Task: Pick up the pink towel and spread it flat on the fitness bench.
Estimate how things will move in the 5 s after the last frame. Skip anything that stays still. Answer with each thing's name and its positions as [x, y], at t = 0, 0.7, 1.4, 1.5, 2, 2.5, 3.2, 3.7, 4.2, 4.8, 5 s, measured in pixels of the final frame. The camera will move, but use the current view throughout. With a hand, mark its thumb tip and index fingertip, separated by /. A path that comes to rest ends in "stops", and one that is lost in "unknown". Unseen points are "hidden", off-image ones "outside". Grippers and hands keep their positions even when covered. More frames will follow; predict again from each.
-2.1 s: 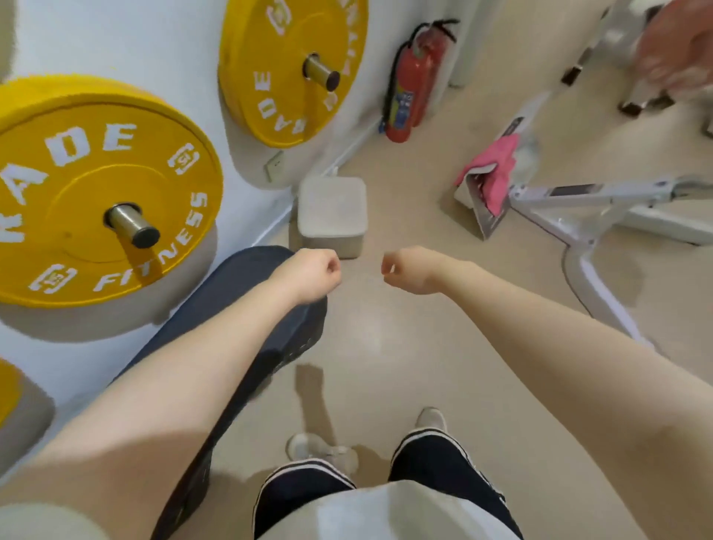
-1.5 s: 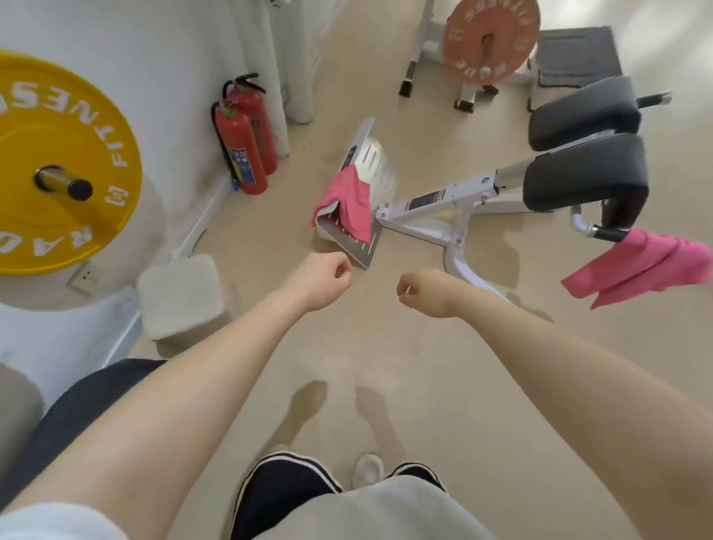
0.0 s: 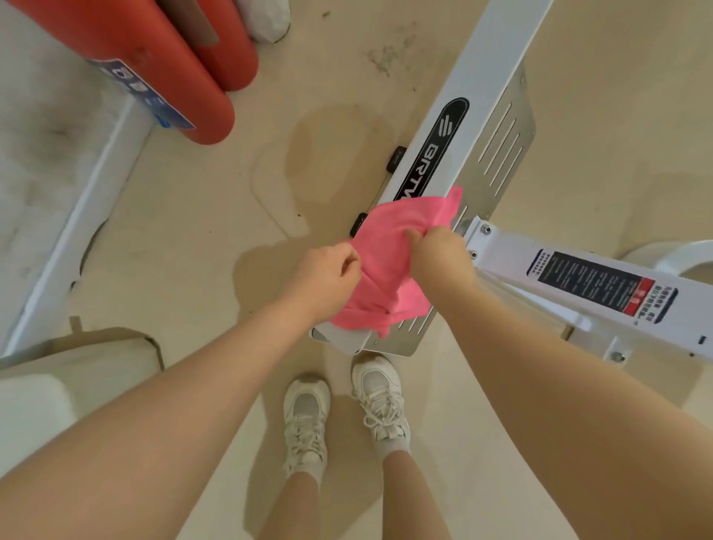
pink towel: [390, 263] hidden hidden hidden hidden hidden outside outside outside outside outside

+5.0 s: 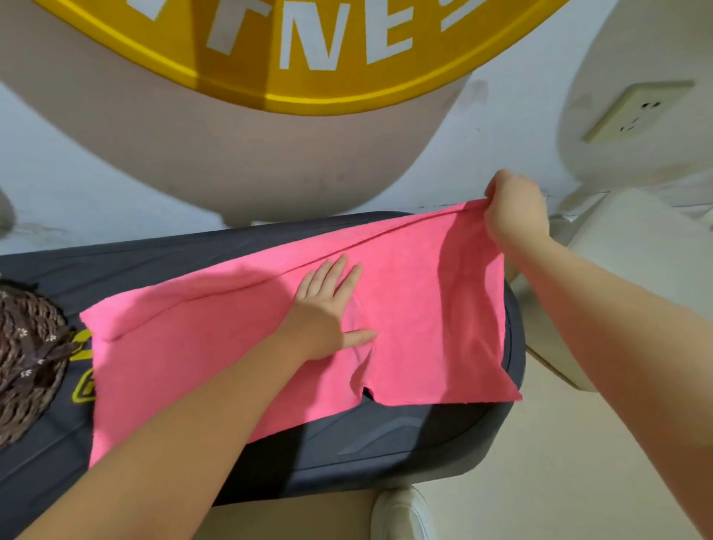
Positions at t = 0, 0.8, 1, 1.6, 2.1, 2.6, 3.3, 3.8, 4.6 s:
pink towel: [312, 328] [307, 338] [290, 327] [285, 323] [258, 354] [226, 410] [269, 386] [336, 419] [324, 370]
left hand: [375, 335]/[358, 259] [123, 288]/[133, 278] [107, 285]/[114, 275] [143, 432]/[146, 414] [81, 467]/[96, 450] [71, 512]/[81, 495] [463, 423]/[450, 392] [528, 475]/[536, 453] [121, 329]/[101, 312]
right hand: [510, 204]/[497, 191] [282, 257]/[272, 246] [277, 235]/[270, 223] [209, 387]/[218, 379] [204, 412]/[212, 399] [202, 449]/[202, 432] [492, 405]/[512, 426] [557, 429]/[581, 451] [187, 335]/[197, 329]

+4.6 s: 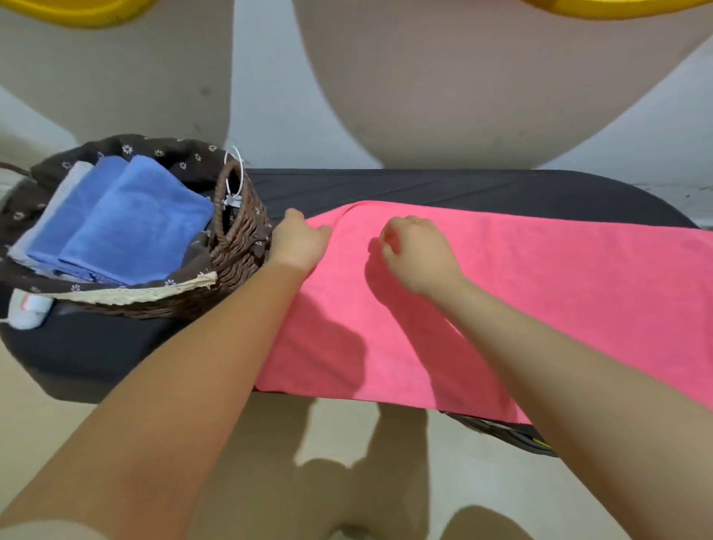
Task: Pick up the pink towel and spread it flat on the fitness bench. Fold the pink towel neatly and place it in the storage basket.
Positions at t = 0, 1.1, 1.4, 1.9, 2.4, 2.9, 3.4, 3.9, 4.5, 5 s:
pink towel: [501, 306] [436, 313] [439, 320] [444, 318] [312, 277] [424, 269] [457, 284] [457, 283] [463, 282] [490, 295]
left hand: [321, 230]/[300, 217] [276, 311]/[247, 311] [277, 310]/[260, 315] [279, 300]/[266, 317] [188, 233]/[153, 259] [396, 275]/[388, 275] [572, 328]/[574, 327] [591, 342]/[587, 332] [514, 401]/[507, 381] [512, 372]/[527, 357]
right hand: [385, 241]/[386, 242] [306, 212]/[299, 204] [295, 220]/[298, 207] [341, 170]/[328, 168] [227, 106]/[215, 98] [457, 149]/[448, 116] [579, 200]/[570, 190] [557, 185]/[560, 173] [558, 394]/[569, 381] [642, 385]/[624, 383]

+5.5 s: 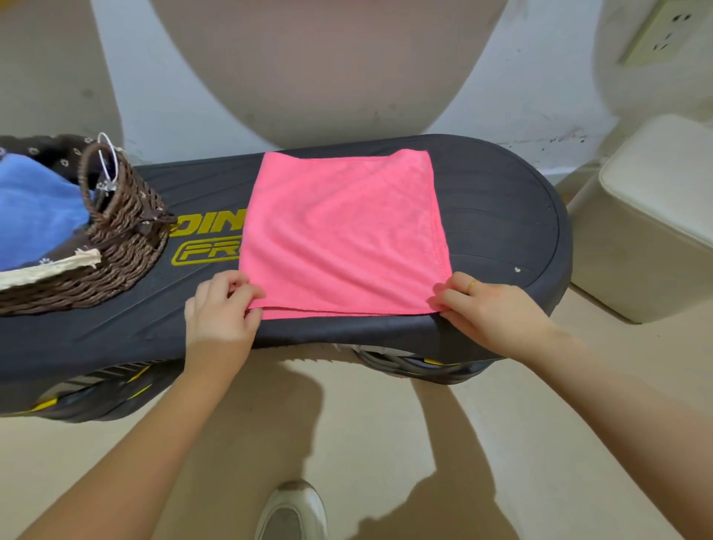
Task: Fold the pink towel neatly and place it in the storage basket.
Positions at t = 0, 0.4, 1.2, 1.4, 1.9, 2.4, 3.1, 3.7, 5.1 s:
pink towel: [343, 234] [339, 255] [336, 271] [338, 271] [334, 269] [335, 270] [311, 231] [311, 231] [311, 212]
left hand: [252, 309]/[257, 299] [229, 338]/[250, 325] [256, 192]/[260, 190] [257, 192]/[254, 197] [237, 191]/[246, 193] [234, 193]/[232, 196] [276, 168]/[265, 132] [291, 298]/[289, 269] [227, 289]/[247, 260]
right hand: [442, 305]/[442, 308] [446, 325]/[438, 322] [424, 176]/[426, 191] [419, 183]/[423, 185] [415, 175]/[417, 170] [416, 175]/[414, 168] [338, 156]/[350, 136] [388, 247]/[389, 221] [419, 229]/[411, 227]

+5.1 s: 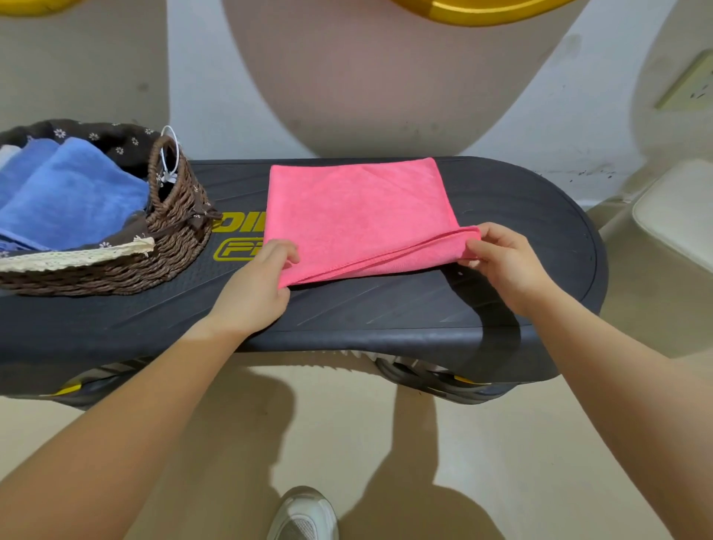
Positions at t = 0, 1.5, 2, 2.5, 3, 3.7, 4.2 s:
pink towel: [362, 220] [383, 239] [380, 248] [377, 246] [377, 246] [374, 247] [353, 241]
left hand: [270, 288]/[292, 262] [296, 181]/[304, 196] [290, 199]/[278, 202] [358, 263]/[339, 211] [377, 230]/[347, 202] [453, 263]/[440, 218] [383, 214]/[395, 217]
right hand: [465, 247]/[461, 244] [464, 199]/[471, 219] [466, 213]/[480, 227] [379, 241]/[392, 208] [457, 240]/[474, 227] [449, 254]/[459, 259] [392, 232]/[400, 217]

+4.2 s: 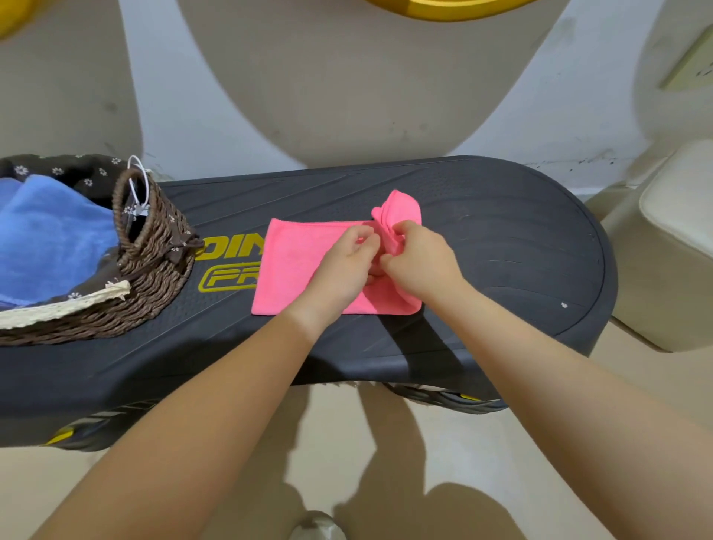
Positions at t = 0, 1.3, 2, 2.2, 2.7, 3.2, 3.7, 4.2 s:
pink towel: [343, 263] [336, 266] [372, 251] [379, 249] [380, 257] [378, 260] [377, 254] [222, 255]
left hand: [373, 233]/[386, 236] [290, 253]/[253, 251] [367, 243]/[363, 240] [402, 258]/[400, 247] [404, 278]/[375, 232] [406, 300]/[356, 225] [355, 301]/[370, 268] [136, 198]/[190, 194]
right hand: [385, 251]/[392, 233] [342, 266]/[362, 220] [393, 228]/[372, 226] [394, 208]/[405, 229] [398, 220]/[422, 217] [381, 244]/[383, 208] [381, 253]/[386, 267] [224, 236]/[225, 206]

